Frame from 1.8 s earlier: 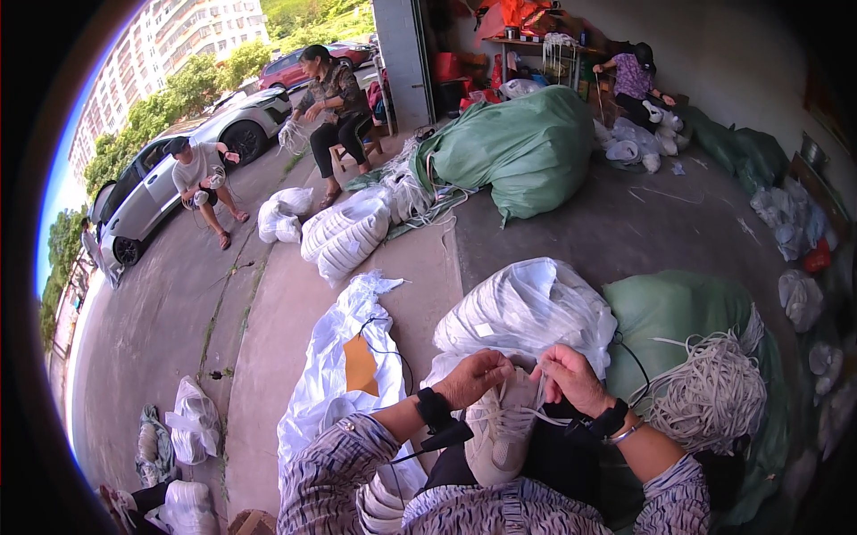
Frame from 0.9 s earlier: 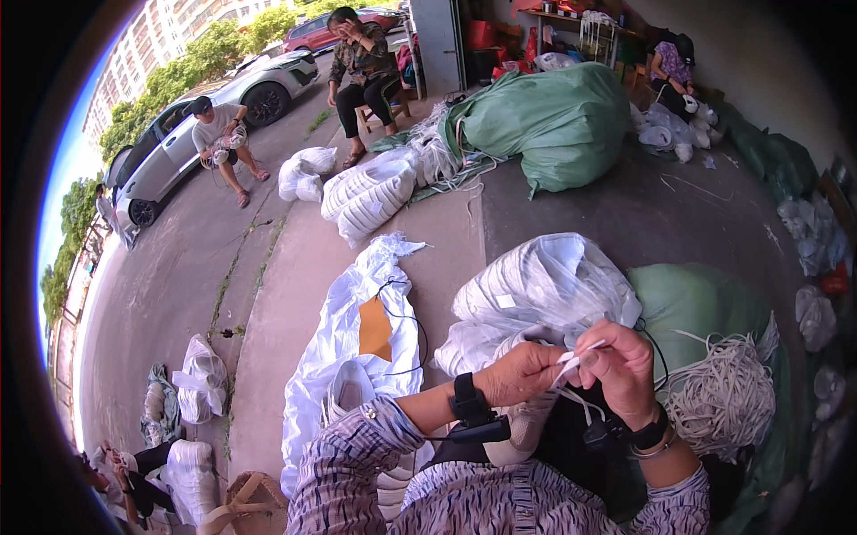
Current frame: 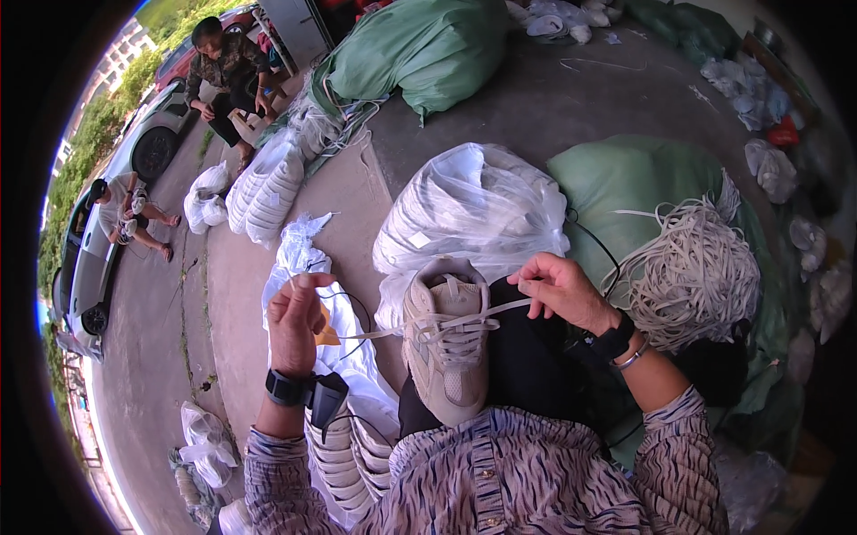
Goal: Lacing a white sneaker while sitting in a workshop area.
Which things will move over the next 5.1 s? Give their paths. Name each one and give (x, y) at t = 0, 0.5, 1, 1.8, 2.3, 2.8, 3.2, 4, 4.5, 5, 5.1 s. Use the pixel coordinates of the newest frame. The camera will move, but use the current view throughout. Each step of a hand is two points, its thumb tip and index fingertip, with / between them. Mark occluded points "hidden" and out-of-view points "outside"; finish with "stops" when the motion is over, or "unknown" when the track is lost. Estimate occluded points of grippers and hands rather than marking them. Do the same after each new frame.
left hand: (303, 277)/(328, 284) (441, 335)/(437, 329) (440, 336)/(442, 323) (405, 334)/(398, 322) (419, 334)/(407, 329) (388, 306)/(390, 303) (313, 285)/(318, 279) (343, 304)/(350, 303) (362, 300)/(371, 300) (296, 307)/(305, 298) (300, 323)/(314, 324)
right hand: (524, 284)/(525, 282) (486, 279)/(485, 280) (492, 276)/(492, 276) (552, 259)/(554, 260) (497, 338)/(499, 330) (504, 315)/(513, 316) (493, 315)/(495, 305) (493, 326)/(487, 318) (475, 335)/(474, 334) (510, 356)/(504, 348) (565, 329)/(554, 329)

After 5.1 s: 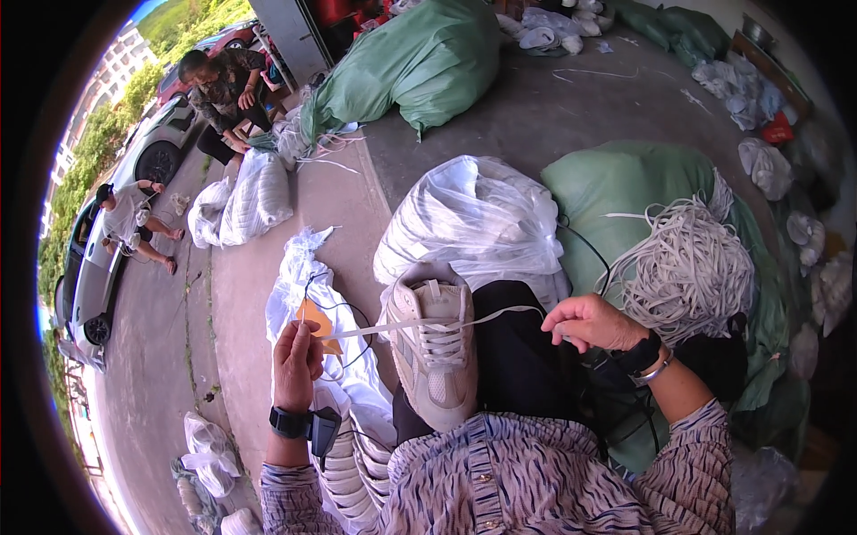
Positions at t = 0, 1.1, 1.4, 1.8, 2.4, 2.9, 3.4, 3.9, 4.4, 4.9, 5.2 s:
white sneaker: (434, 346) (438, 347) (436, 348) (438, 346) (445, 351) (448, 350) (448, 357) (442, 340) stops
white shoelace: (441, 328) (446, 334) (443, 335) (444, 335) (452, 344) (444, 340) (465, 299) (450, 320) (453, 329) stops
left hand: (305, 324)/(318, 325) (408, 331)/(413, 341) (411, 323)/(415, 337) (416, 308)/(419, 289) (436, 331)/(430, 320) (432, 299)/(432, 302) (469, 318)/(486, 303) (348, 297)/(373, 305) (343, 302)/(369, 328) (415, 376)/(425, 360) (344, 333)/(368, 331)
right hand: (561, 329)/(551, 329) (479, 311)/(482, 313) (479, 319)/(480, 314) (481, 310)/(475, 307) (472, 318)/(473, 317) (427, 317)/(435, 313) (458, 312)/(460, 295) (552, 265)/(552, 270) (496, 315)/(495, 314) (493, 312)/(490, 315) (487, 311)/(490, 310)

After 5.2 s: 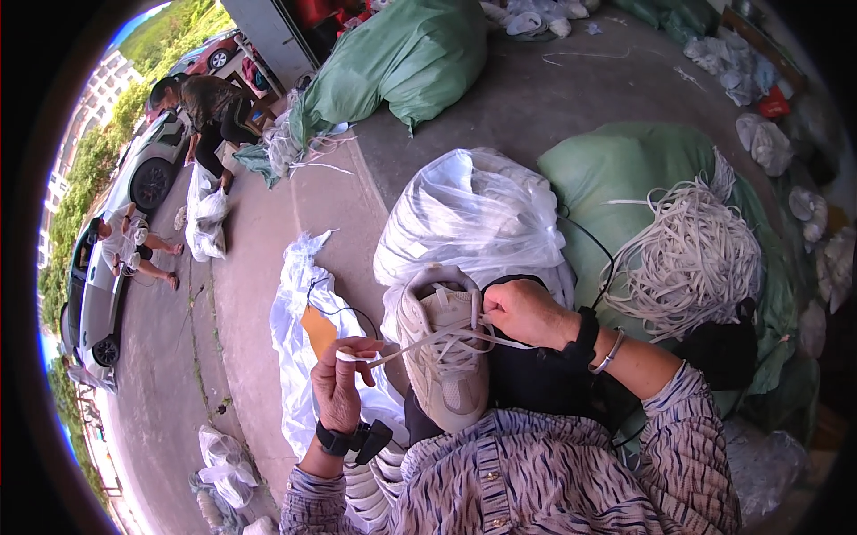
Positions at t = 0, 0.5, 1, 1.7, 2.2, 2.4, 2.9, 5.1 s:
left hand: (344, 348)/(369, 343) (262, 306)/(275, 281) (355, 316)/(370, 317) (399, 319)/(408, 326) (417, 324)/(417, 335) (414, 328)/(419, 335) (418, 329)/(425, 340) (426, 338)/(432, 356)
right hand: (488, 312)/(491, 310) (484, 311)/(490, 307) (485, 308)/(481, 303) (485, 310)/(486, 306) (475, 306)/(476, 303) (472, 185)/(474, 196) (485, 325)/(496, 341) (526, 283)/(518, 270)

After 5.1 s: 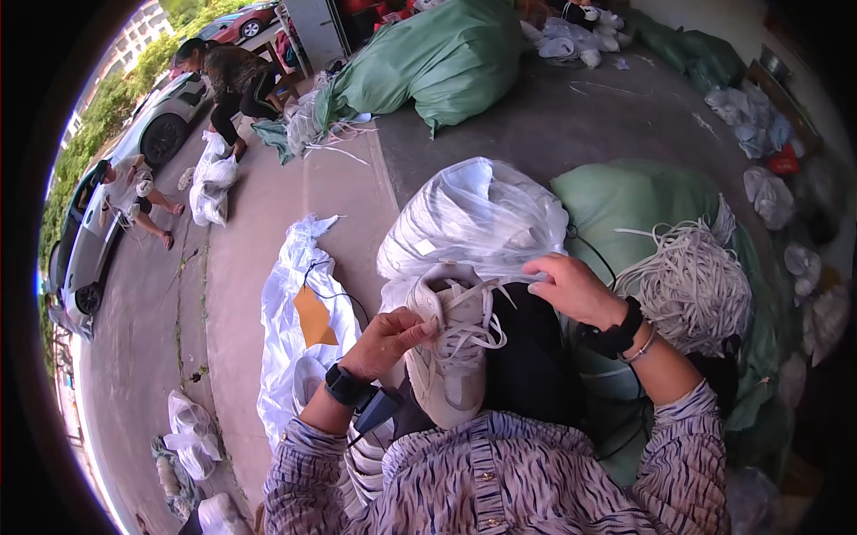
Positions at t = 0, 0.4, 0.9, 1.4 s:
white sneaker: (447, 346) (444, 337) (416, 342) (420, 351)
white shoelace: (465, 332) (454, 324) (392, 330) (430, 339)
left hand: (432, 323)/(434, 342) (403, 306)/(416, 315) (377, 290)/(391, 281) (388, 282)/(402, 285)
right hand: (534, 284)/(528, 271) outside (552, 412)/(514, 392) (444, 264)/(433, 267)

